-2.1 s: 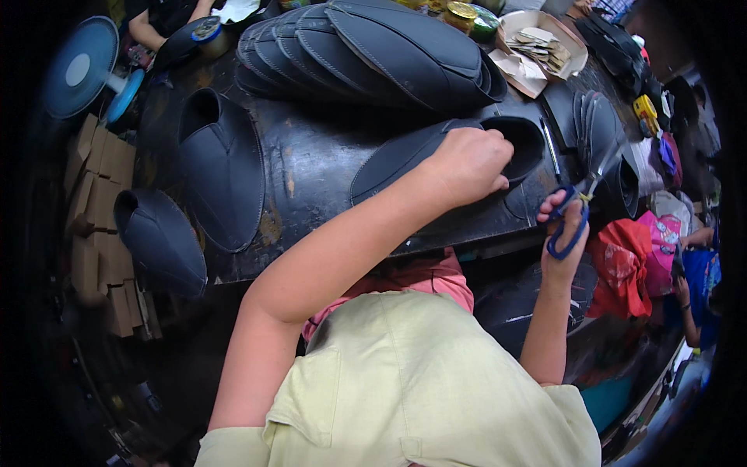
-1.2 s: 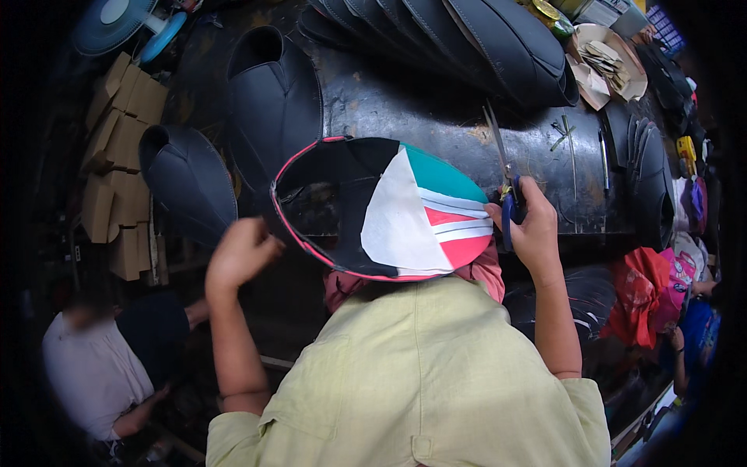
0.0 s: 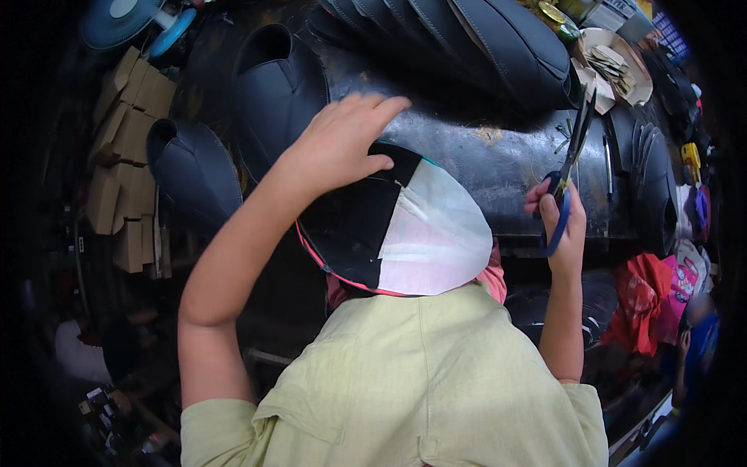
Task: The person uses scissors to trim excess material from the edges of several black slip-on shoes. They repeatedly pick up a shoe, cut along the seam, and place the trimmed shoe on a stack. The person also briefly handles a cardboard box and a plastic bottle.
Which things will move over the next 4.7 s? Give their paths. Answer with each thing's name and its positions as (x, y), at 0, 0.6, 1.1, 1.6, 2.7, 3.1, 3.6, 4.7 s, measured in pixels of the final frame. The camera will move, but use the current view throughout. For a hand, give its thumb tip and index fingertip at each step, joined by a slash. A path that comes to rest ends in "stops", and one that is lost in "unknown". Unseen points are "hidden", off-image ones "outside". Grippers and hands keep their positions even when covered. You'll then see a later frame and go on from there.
black shoe upper with white lining: (391, 219) (384, 166) (380, 185) (381, 187) (379, 186) (376, 185) (375, 187) (421, 182)
blue-handled scissors: (564, 181) (481, 247) (479, 242) (474, 239) (465, 238) (461, 234) (464, 240) (545, 154)
left hand: (388, 146)/(402, 108) (300, 169)/(320, 113) (390, 205)/(378, 190) (394, 209)/(382, 201) (392, 204)/(389, 201) (390, 205)/(387, 199) (388, 197)/(382, 195) (485, 249)/(494, 228)
right hand: (532, 195)/(536, 194) (476, 269)/(477, 283) (477, 257)/(478, 278) (487, 248)/(489, 282) (478, 228)/(482, 277) (469, 234)/(480, 273) (473, 240)/(484, 281) (517, 177)/(538, 175)

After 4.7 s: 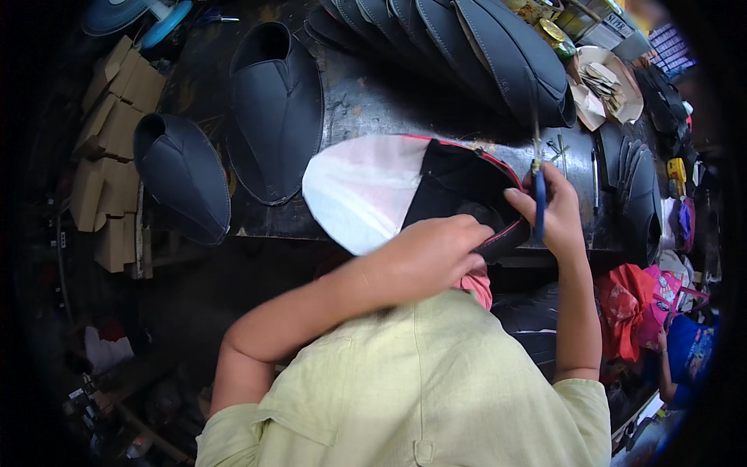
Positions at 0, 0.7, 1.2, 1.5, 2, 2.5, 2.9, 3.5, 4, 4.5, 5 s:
black shoe upper with white lining: (414, 193) (416, 209) (412, 216) (410, 217) (410, 217) (413, 214) (412, 214) (402, 205) (432, 197) (433, 197) (419, 200)
blue-handled scissors: (537, 169) (519, 142) (561, 221) (525, 291) (478, 232) (481, 225) (469, 217) (468, 215) (459, 255) (463, 272) (447, 281)
left hand: (476, 261)/(486, 240) (441, 208)/(442, 199) (438, 213)/(444, 204) (435, 209)/(443, 201) (432, 205)/(435, 200) (434, 203)/(435, 198) (435, 199)/(437, 195) (349, 285)/(350, 282) (382, 191)/(358, 142) (405, 229)/(411, 219) (413, 221)/(417, 211)
right hand: (509, 191)/(528, 190) (511, 170)/(520, 167) (543, 238)/(558, 231) (523, 307)/(541, 292) (502, 267)/(512, 241) (503, 251)/(507, 232) (505, 245)/(506, 233) (496, 258)/(505, 231) (461, 280)/(475, 278) (495, 299)/(475, 309) (467, 311)/(456, 302)

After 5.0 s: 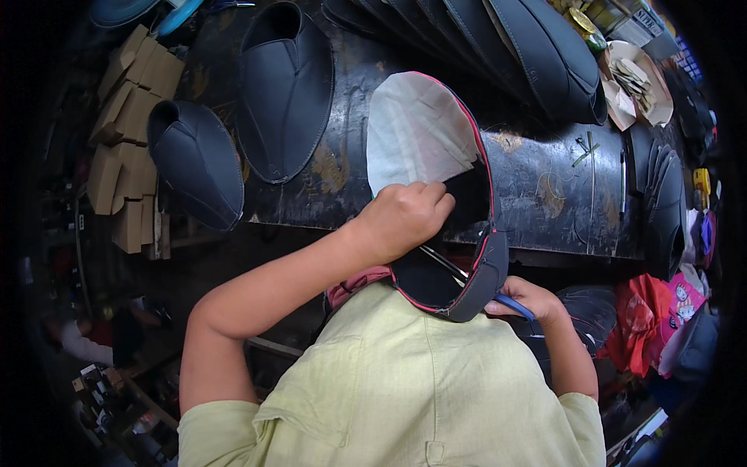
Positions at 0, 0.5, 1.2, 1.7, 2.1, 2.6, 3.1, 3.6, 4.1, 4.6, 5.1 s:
black shoe upper with white lining: (439, 193) (439, 192) (436, 193) (435, 193) (447, 185) (444, 149) (445, 160) (444, 159) (443, 139) (421, 223) (431, 242)
blue-handled scissors: (465, 278) (476, 252) (469, 248) (467, 245) (508, 239) (543, 249) (511, 237) (516, 236) (591, 214) (495, 233) (479, 248)
left hand: (432, 215)/(437, 204) (425, 230)/(432, 226) (415, 232)/(427, 225) (415, 231)/(427, 225) (420, 197)/(421, 188) (461, 178)/(471, 165) (470, 182)/(464, 178) (455, 158)/(450, 161) (475, 209)/(487, 176) (381, 158)/(391, 136) (428, 270)/(412, 163)
right hand: (482, 311)/(472, 299) (513, 279)/(491, 303) (488, 282)/(481, 295) (490, 277)/(469, 281) (524, 285)/(523, 291) (546, 283)/(569, 273) (520, 268)/(546, 255) (522, 264)/(545, 255) (575, 222)/(569, 232) (490, 283)/(493, 277) (491, 320)/(482, 294)

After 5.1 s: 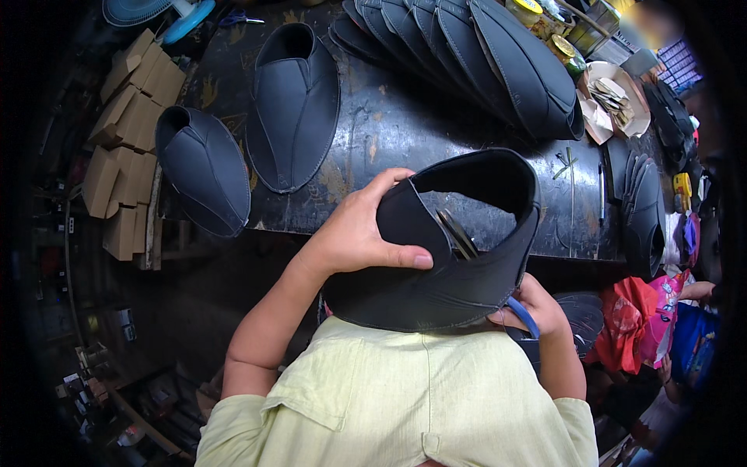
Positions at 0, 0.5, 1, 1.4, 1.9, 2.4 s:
black shoe upper with white lining: (430, 245) (430, 242) (432, 242) (435, 234) (442, 231) (445, 233)
blue-handled scissors: (472, 252) (461, 239) (470, 243) (473, 240) (479, 234) (480, 237)
left hand: (428, 268)/(411, 176) (436, 250)/(393, 180) (436, 234)/(407, 182) (438, 232)/(412, 173) (445, 229)/(417, 170) (444, 219)/(419, 173)
right hand: (485, 317)/(476, 294) (472, 310)/(460, 288) (486, 310)/(490, 305) (482, 303)/(477, 292) (484, 295)/(471, 273) (491, 295)/(483, 281)

